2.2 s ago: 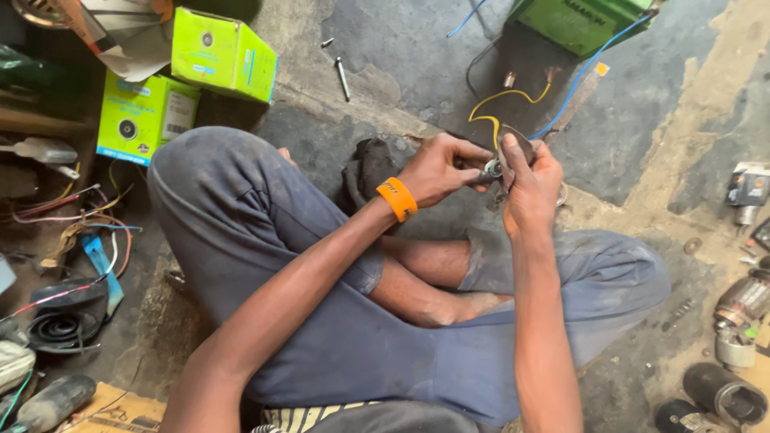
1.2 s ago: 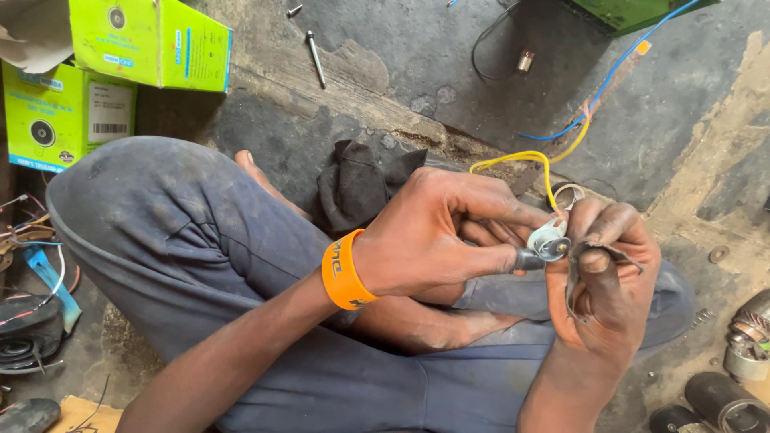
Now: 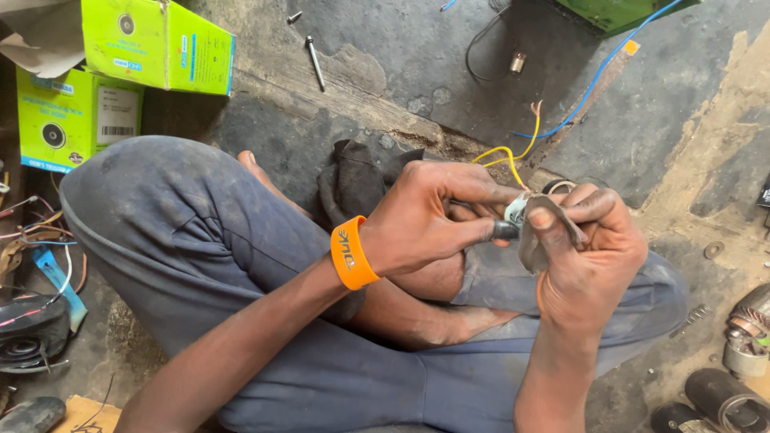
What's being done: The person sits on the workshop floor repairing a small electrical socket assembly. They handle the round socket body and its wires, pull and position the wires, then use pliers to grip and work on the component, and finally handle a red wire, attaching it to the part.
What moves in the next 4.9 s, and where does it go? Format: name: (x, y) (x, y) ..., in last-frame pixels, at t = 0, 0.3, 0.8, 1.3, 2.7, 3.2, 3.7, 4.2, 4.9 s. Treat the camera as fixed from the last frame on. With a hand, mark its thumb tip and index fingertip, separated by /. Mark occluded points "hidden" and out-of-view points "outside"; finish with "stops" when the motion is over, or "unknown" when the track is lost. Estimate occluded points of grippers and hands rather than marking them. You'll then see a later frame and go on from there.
small round metal socket with yellow wire: (519, 213) (482, 132) (486, 155) (476, 152) (491, 179) (493, 179) (482, 149) (484, 138) (485, 151)
dark scrap of sandpaper: (541, 236) (506, 204) (450, 201) stops
small light bulb: (517, 63) (517, 63) (517, 63) (517, 63) (517, 63) (517, 63) (517, 63) (528, 82) (506, 153)
left hand: (493, 225)/(526, 195) (479, 151)/(495, 124) (476, 154)/(487, 149) (465, 148)/(477, 139) (477, 178)/(478, 181) (476, 180)/(480, 180) (461, 158)/(472, 152) (464, 148)/(477, 132) (466, 159)/(479, 141)
right hand: (539, 213)/(565, 235) (504, 185)/(515, 185) (497, 170)/(495, 151) (482, 170)/(490, 147) (506, 176)/(501, 147) (504, 178)/(503, 150) (523, 124)/(523, 108) (530, 91)/(536, 68) (510, 168)/(516, 142)

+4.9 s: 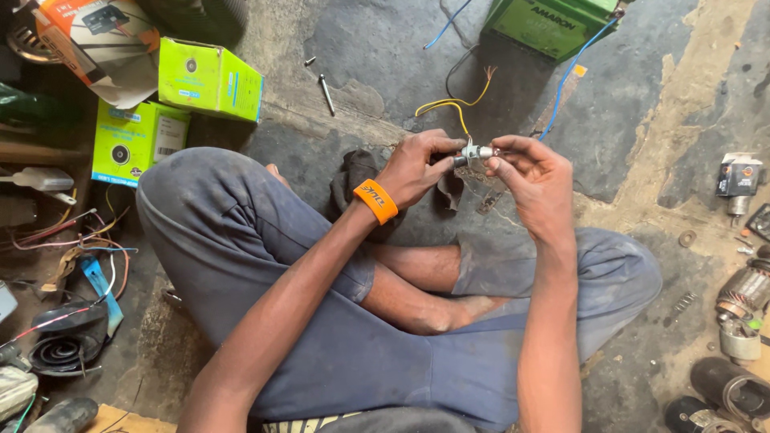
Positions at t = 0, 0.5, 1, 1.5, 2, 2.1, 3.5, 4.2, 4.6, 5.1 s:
small round metal socket with yellow wire: (470, 152) (470, 157) (449, 141) (445, 115) (414, 76) (415, 93) (477, 133) (477, 162) (485, 188) (486, 169)
pink-handled pliers: hidden hidden hidden hidden (177, 324) (177, 324) (515, 197) (505, 195) (508, 197) (501, 192)
small light bulb: (488, 152) (486, 156) (484, 158) (463, 164) stops
left hand: (456, 160)/(465, 144) (459, 163)/(466, 152) (443, 147)/(443, 139) (441, 115)/(440, 105) (417, 55)/(410, 42) (408, 64)/(402, 51) (478, 136)/(486, 120) (473, 169)/(483, 158) (484, 203)/(495, 185) (476, 181)/(487, 162)
right hand: (492, 162)/(495, 142) (494, 163)/(493, 142) (485, 156)/(492, 148) (491, 152)/(490, 145) (338, 279)/(334, 263) (270, 316)/(271, 294) (548, 204)/(496, 209) (495, 196)/(488, 184) stops

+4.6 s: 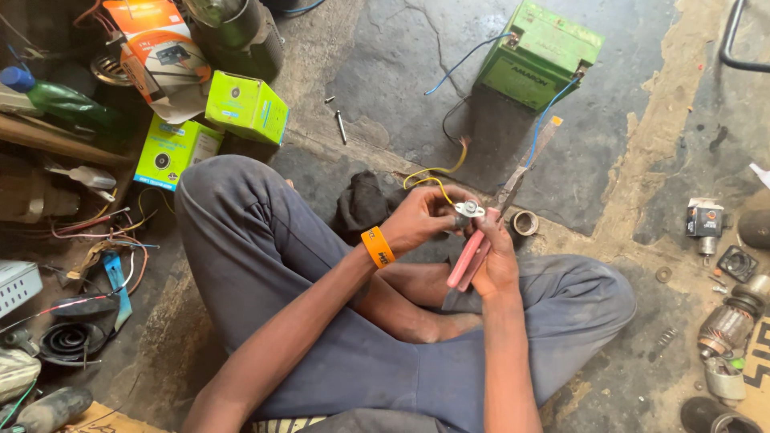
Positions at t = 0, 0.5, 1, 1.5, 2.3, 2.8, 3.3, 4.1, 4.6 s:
small round metal socket with yellow wire: (469, 209) (469, 190) (443, 178) (443, 169) (471, 159) (431, 197) (427, 175) stops
pink-handled pliers: (491, 220) (485, 216) (487, 211) (457, 229) (480, 223) (461, 251) (461, 244) (461, 269) (462, 262)
left hand: (467, 218)/(477, 205) (460, 199)/(471, 185) (438, 185)/(441, 172) (434, 180)/(442, 160) (410, 199)/(415, 191) (421, 193)/(439, 195) (427, 182)/(443, 174) (418, 183)/(438, 170) (419, 187)/(440, 176)
right hand: (481, 217)/(479, 209) (480, 220)/(476, 208) (483, 235)/(479, 209) (458, 249)/(451, 214) (472, 246)/(474, 215) (463, 276)/(453, 238) (466, 270)/(455, 235) (484, 290)/(452, 261) (485, 286)/(449, 259)

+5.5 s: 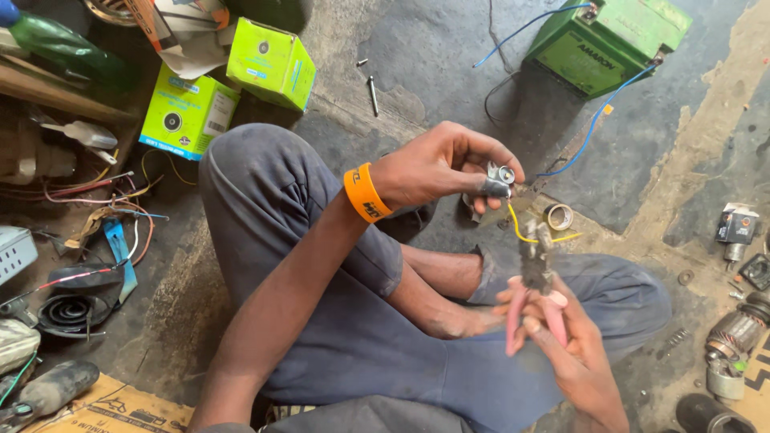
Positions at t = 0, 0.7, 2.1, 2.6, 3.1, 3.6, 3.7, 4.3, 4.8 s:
small round metal socket with yellow wire: (502, 176) (504, 184) (510, 196) (503, 163) (510, 192) (493, 168) (498, 177) (503, 196) (506, 197)
pink-handled pliers: (537, 286) (522, 366) (518, 303) (528, 331) (516, 303) (541, 297) (535, 291) (509, 252) (509, 248)
left hand: (500, 185)/(519, 182) (495, 194)/(526, 185) (507, 201)/(527, 196) (490, 166)/(517, 155) (486, 203)/(529, 187) (488, 176)/(512, 163) (490, 183)/(515, 170) (487, 206)/(521, 184) (491, 207)/(523, 186)
right hand: (528, 322)/(527, 276) (542, 388)/(498, 361) (525, 343)/(498, 293) (520, 366)/(517, 320) (517, 345)/(514, 289) (530, 335)/(523, 292) (526, 327)/(518, 285) (495, 290)/(502, 240) (496, 281)/(503, 236)

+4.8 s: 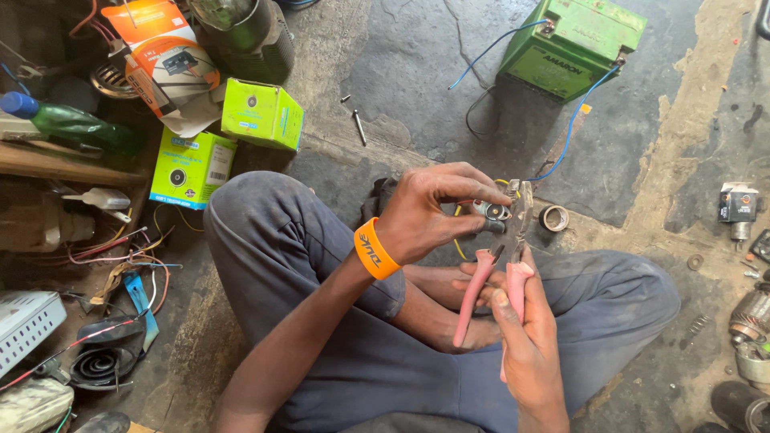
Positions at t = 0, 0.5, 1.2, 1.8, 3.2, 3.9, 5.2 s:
small round metal socket with yellow wire: (493, 210) (496, 217) (501, 218) (496, 214) (486, 219) (490, 212) (472, 178)
pink-handled pliers: (505, 257) (506, 261) (510, 251) (510, 248) (502, 247) (502, 245) (485, 212)
left hand: (480, 221)/(507, 199) (482, 225)/(507, 205) (489, 228)/(507, 209) (493, 221)/(505, 197) (491, 225)/(498, 206) (490, 218)/(499, 197) (473, 185)/(478, 166)
right hand: (497, 291)/(499, 246) (480, 288)/(480, 277) (489, 271)/(483, 253) (483, 265)/(485, 256) (475, 261)/(481, 261) (484, 256)/(477, 247) (471, 220)/(469, 218)

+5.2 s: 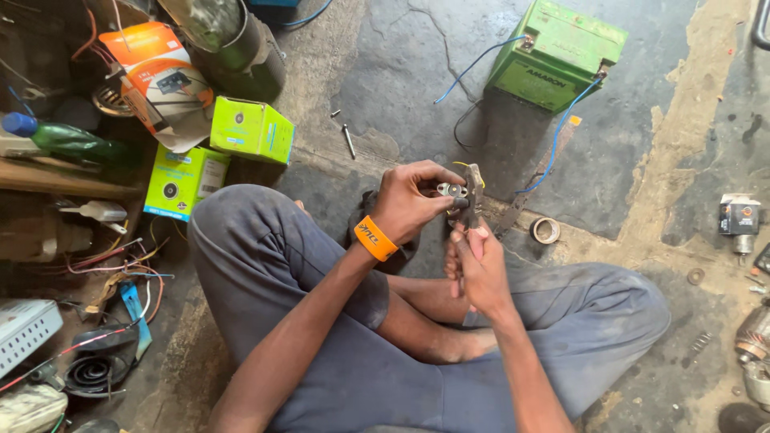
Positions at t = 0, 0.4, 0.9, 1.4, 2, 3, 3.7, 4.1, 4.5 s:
small round metal socket with yellow wire: (454, 191) (453, 194) (454, 195) (452, 194) (455, 186) (459, 190) (455, 194) (460, 198) (439, 158)
left hand: (454, 199)/(459, 180) (456, 202)/(459, 186) (457, 202)/(460, 184) (457, 201)/(464, 184) (458, 193)/(463, 176) (462, 198)/(467, 181) (458, 201)/(466, 185) (465, 199)/(471, 183) (450, 171)/(454, 154)
right hand: (455, 233)/(454, 231) (454, 237)/(447, 227) (457, 234)/(454, 233) (449, 235)/(450, 244) (453, 231)/(443, 235) (451, 237)/(446, 240) (432, 246)/(439, 253) (440, 240)/(447, 251) (437, 248)/(460, 260)

